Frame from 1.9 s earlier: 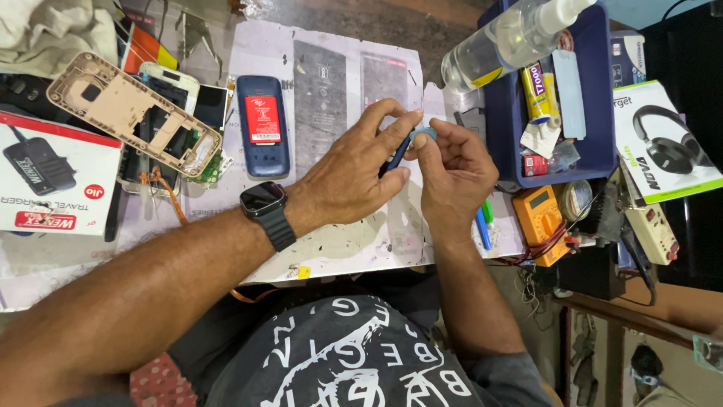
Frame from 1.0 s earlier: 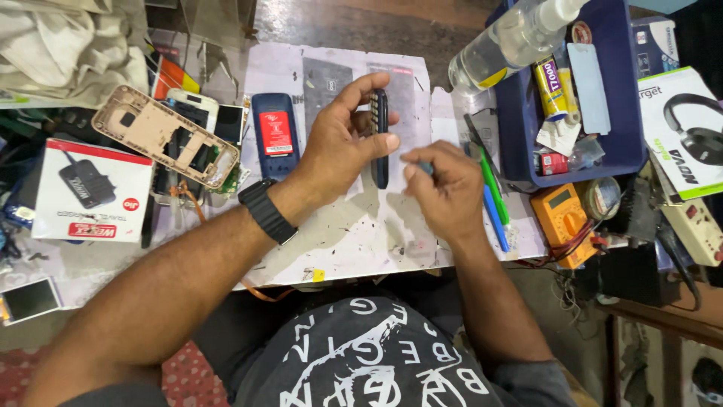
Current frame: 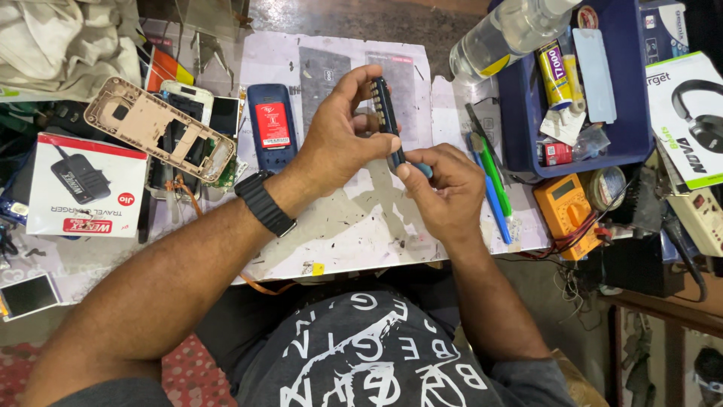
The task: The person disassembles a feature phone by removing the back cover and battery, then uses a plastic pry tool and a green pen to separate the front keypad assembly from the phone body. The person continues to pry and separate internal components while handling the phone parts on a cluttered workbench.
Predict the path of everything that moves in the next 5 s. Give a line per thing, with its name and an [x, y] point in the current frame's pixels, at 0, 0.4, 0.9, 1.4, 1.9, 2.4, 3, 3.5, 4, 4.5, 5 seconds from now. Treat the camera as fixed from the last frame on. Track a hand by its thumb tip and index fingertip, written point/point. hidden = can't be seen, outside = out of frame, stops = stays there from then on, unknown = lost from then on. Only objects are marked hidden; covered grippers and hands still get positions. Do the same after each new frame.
dark blue phone front cover with keypad: [385, 127] [390, 126] [392, 130] [389, 132] [384, 136] [387, 139] [391, 151] [393, 147] [395, 148] [390, 150] [387, 150]
phone body with screen and circuit board: [390, 127] [395, 126] [396, 130] [391, 133] [387, 137] [389, 140] [393, 152] [395, 148] [397, 149] [393, 151] [389, 151]
light blue plastic pry pick: [421, 171] [422, 159] [416, 140] [415, 145] [414, 139] [418, 129] [430, 130] [425, 146] stops
left hand: [394, 144]/[381, 70] [400, 150]/[389, 66] [403, 154]/[401, 68] [403, 151]/[399, 75] [401, 145]/[391, 79] [401, 150]/[395, 84] [405, 165]/[406, 98] [407, 163]/[400, 89] [408, 163]/[400, 91] [410, 159]/[397, 94] [406, 155]/[398, 95]
right hand: [402, 168]/[406, 158] [421, 157]/[420, 143] [414, 144]/[425, 126] [414, 145]/[427, 133] [413, 142]/[428, 134] [417, 134]/[435, 126] [428, 131]/[446, 126] [430, 152]/[445, 138] [427, 146]/[444, 136] [426, 145]/[443, 140] [421, 147]/[439, 145]

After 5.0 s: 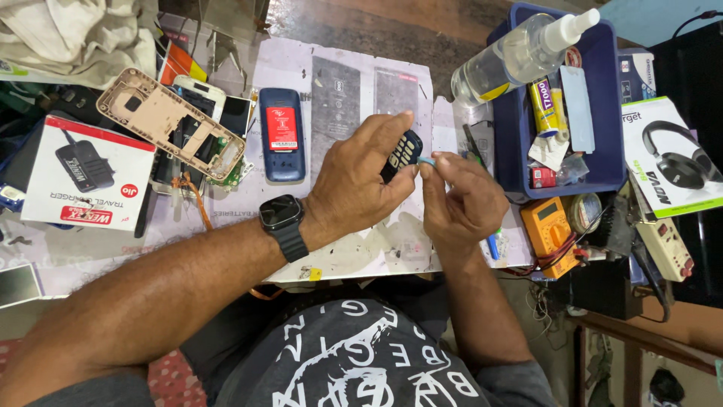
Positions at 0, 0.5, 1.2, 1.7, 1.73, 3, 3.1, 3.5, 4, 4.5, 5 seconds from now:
light blue plastic pry pick: [427, 162] [429, 159] [442, 158] [443, 162] [444, 163] [439, 167] [439, 165] [451, 175] [452, 182] [440, 191] [451, 191]
left hand: [410, 170]/[407, 112] [408, 171]/[409, 114] [410, 178]/[406, 109] [404, 188]/[425, 119] [404, 189]/[425, 119] [401, 199]/[431, 140] [402, 199]/[433, 140] [399, 190]/[439, 141] [404, 192]/[440, 140] [406, 189]/[441, 147] [395, 182]/[425, 137]
right hand: [425, 163]/[444, 163] [429, 162]/[447, 160] [444, 162]/[465, 155] [441, 165]/[458, 154] [441, 165]/[459, 154] [439, 166]/[448, 159] [439, 164]/[447, 156] [453, 170]/[453, 162] [452, 183]/[454, 163] [421, 187]/[427, 181] [438, 182]/[438, 176]

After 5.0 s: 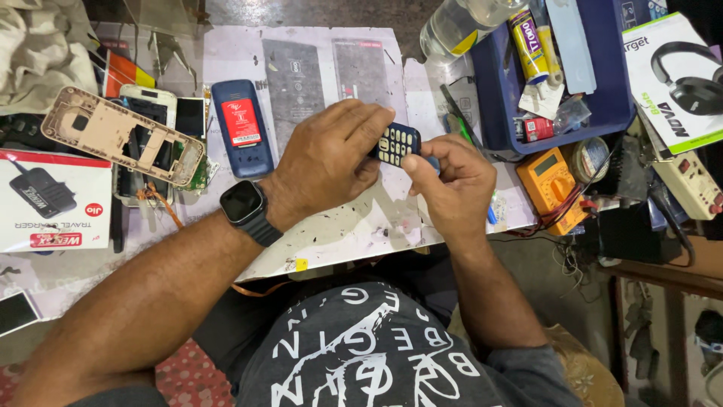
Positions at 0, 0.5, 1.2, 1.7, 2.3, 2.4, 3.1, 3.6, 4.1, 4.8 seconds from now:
light blue plastic pry pick: [432, 164] [424, 152] [426, 151] [417, 150] [417, 145] [417, 145] [412, 142] [405, 139] [401, 133] [393, 124]
left hand: [370, 163]/[389, 110] [374, 161]/[385, 109] [364, 152]/[390, 115] [367, 144]/[384, 112] [369, 143]/[387, 113] [369, 143]/[387, 112] [368, 149]/[387, 114] [369, 145]/[388, 115] [367, 140]/[380, 102] [367, 139]/[391, 97]
right hand: [415, 157]/[416, 150] [431, 151]/[444, 138] [427, 158]/[439, 134] [417, 152]/[425, 138] [417, 147]/[424, 137] [417, 146]/[424, 136] [414, 142]/[419, 128] [405, 139]/[407, 125] [399, 137]/[402, 122] [393, 126]/[394, 111]

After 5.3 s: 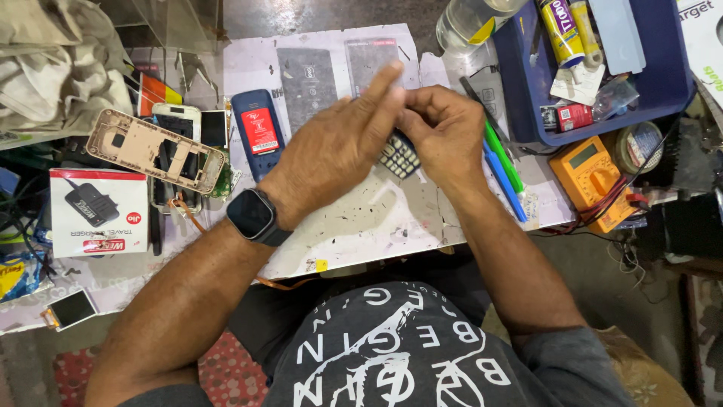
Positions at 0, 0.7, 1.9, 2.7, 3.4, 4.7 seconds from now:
dark blue phone front cover with keypad: [380, 137] [382, 139] [388, 129] [379, 108] [357, 105] [357, 112]
phone body with screen and circuit board: [381, 136] [384, 138] [391, 127] [383, 106] [361, 103] [363, 111]
light blue plastic pry pick: hidden hidden [405, 102] [402, 84] [398, 137] [402, 148]
left hand: [375, 137]/[398, 92] [374, 138]/[400, 89] [373, 148]/[364, 67] [386, 136]/[351, 40] [370, 119]/[332, 46] [376, 134]/[341, 50]
right hand: [395, 109]/[397, 100] [395, 97]/[394, 95] [405, 104]/[412, 86] [399, 90]/[414, 68] [405, 140]/[402, 126] [399, 154]/[400, 133]

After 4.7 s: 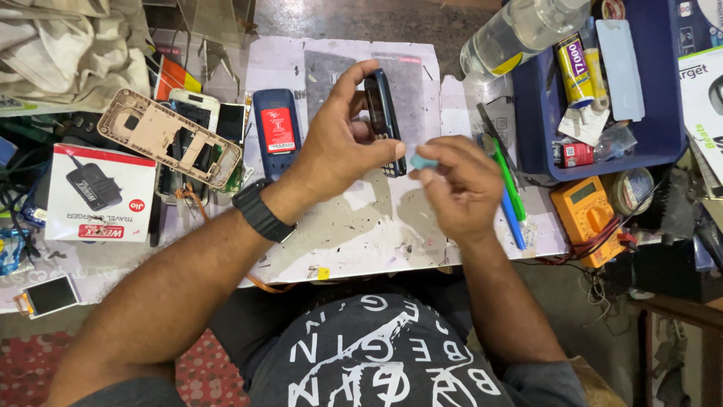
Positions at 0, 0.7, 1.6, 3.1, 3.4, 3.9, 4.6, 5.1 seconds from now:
dark blue phone front cover with keypad: [383, 122] [386, 127] [384, 128] [392, 141] [392, 142] [393, 146] [392, 142] [385, 138]
phone body with screen and circuit board: [389, 122] [390, 127] [388, 128] [394, 141] [395, 142] [396, 146] [394, 142] [387, 139]
light blue plastic pry pick: [423, 162] [411, 136] [413, 133] [423, 121] [423, 123] [426, 127] [431, 128] [436, 129]
left hand: [400, 145]/[376, 62] [407, 154]/[380, 60] [403, 152]/[378, 66] [403, 171]/[398, 81] [403, 171]/[396, 79] [401, 168]/[402, 82] [405, 154]/[384, 76] [405, 147]/[382, 69]
right hand: [418, 167]/[423, 147] [416, 138]/[426, 128] [413, 139]/[429, 120] [424, 127]/[434, 111] [425, 128]/[435, 112] [432, 130]/[441, 112] [435, 135]/[450, 116] [445, 135]/[446, 111]

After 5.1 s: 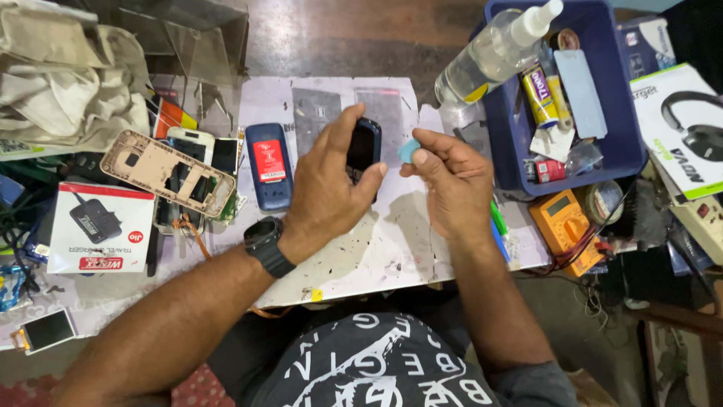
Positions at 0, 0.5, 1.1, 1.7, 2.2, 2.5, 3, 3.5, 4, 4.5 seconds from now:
dark blue phone front cover with keypad: [361, 162] [359, 156] [369, 156] [365, 155] [351, 150] [343, 150] [321, 131] [314, 125] [341, 143] [343, 148]
phone body with screen and circuit board: [364, 162] [362, 156] [375, 155] [378, 152] [383, 150] [382, 154] [387, 160] [386, 164] [389, 182] [379, 185]
light blue plastic pry pick: [409, 150] [420, 176] stops
left hand: [381, 168]/[355, 101] [380, 161]/[352, 101] [377, 156]/[364, 100] [369, 149]/[362, 99] [344, 134]/[360, 103] [335, 129]/[350, 121] [306, 115]/[330, 100] [289, 102]/[324, 85] [318, 120]/[363, 109] [319, 120]/[368, 113]
right hand: [418, 155]/[417, 134] [430, 184]/[436, 171] [385, 195]/[379, 160] [391, 187]/[384, 154] [402, 178]/[390, 153] [407, 177]/[391, 157] [416, 184]/[401, 164] [416, 190]/[403, 169] [414, 199]/[405, 180] [408, 203]/[405, 191]

